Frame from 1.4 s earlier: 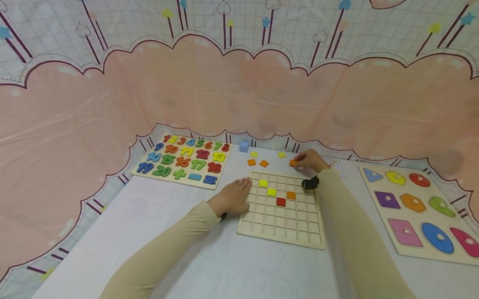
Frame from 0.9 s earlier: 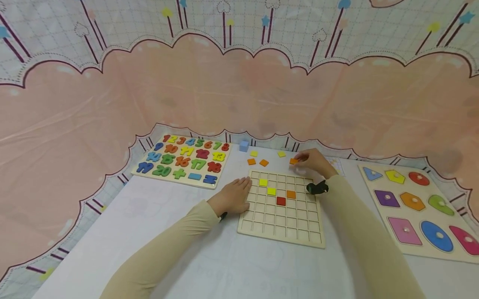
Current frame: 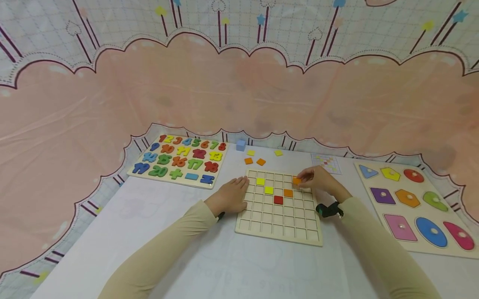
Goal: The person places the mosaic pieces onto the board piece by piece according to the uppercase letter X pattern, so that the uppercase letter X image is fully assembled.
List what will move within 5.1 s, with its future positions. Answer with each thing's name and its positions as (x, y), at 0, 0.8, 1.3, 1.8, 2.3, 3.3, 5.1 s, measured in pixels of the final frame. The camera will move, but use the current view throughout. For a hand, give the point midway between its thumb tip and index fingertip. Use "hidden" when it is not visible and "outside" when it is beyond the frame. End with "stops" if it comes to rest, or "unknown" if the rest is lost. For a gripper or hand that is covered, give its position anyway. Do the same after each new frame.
right hand: (292, 183) (293, 186) (293, 187) (293, 186) (289, 175) (255, 156) (259, 163)

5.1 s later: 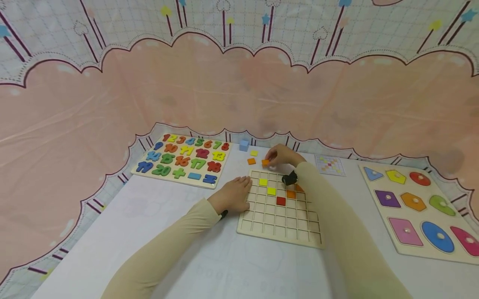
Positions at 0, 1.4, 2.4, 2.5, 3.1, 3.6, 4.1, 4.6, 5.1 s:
orange square tile: (266, 163) (282, 189) (271, 208) stops
right hand: (262, 163) (278, 191) (270, 208) (270, 208) (269, 203) (267, 180) (254, 161) (248, 159) (248, 160)

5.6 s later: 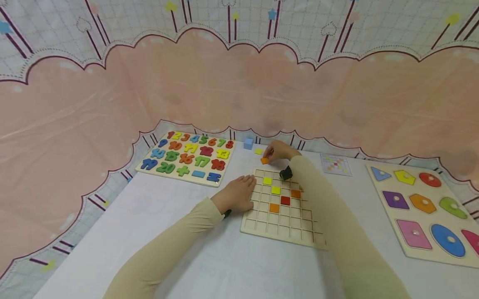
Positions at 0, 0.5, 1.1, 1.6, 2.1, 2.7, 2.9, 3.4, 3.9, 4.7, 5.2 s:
orange square tile: (265, 161) (267, 161) (268, 161) (270, 170) (276, 185) (272, 203) (267, 209) (264, 214) stops
right hand: (260, 160) (262, 161) (264, 161) (267, 171) (272, 187) (269, 205) (263, 210) (261, 214) (261, 214) (273, 194) (278, 166)

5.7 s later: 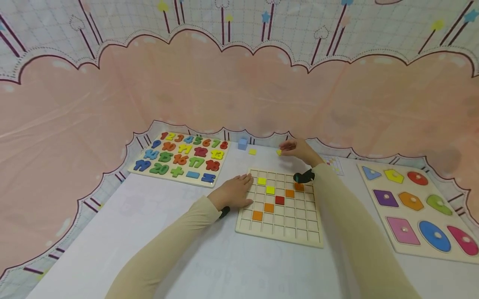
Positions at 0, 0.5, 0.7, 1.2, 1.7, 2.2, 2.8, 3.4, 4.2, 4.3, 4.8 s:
yellow square tile: (279, 152) (279, 152) (280, 153) (281, 158) (281, 160) (281, 158) (285, 162) (290, 188) (292, 209) stops
right hand: (275, 151) (273, 151) (274, 152) (276, 157) (277, 160) (276, 160) (280, 164) (286, 190) (288, 210) stops

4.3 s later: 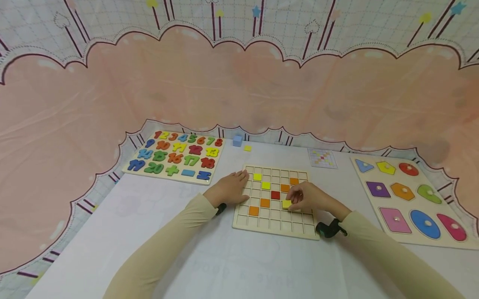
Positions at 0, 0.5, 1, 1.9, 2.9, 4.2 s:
right hand: (283, 206) (283, 206) (283, 205) (257, 154) (241, 151) (244, 157)

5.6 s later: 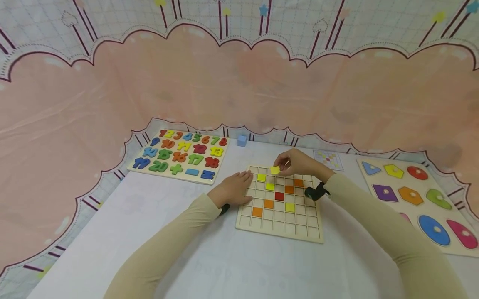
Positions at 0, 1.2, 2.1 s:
yellow square tile: (275, 169) (302, 215) (302, 218)
right hand: (272, 172) (298, 217) (297, 219)

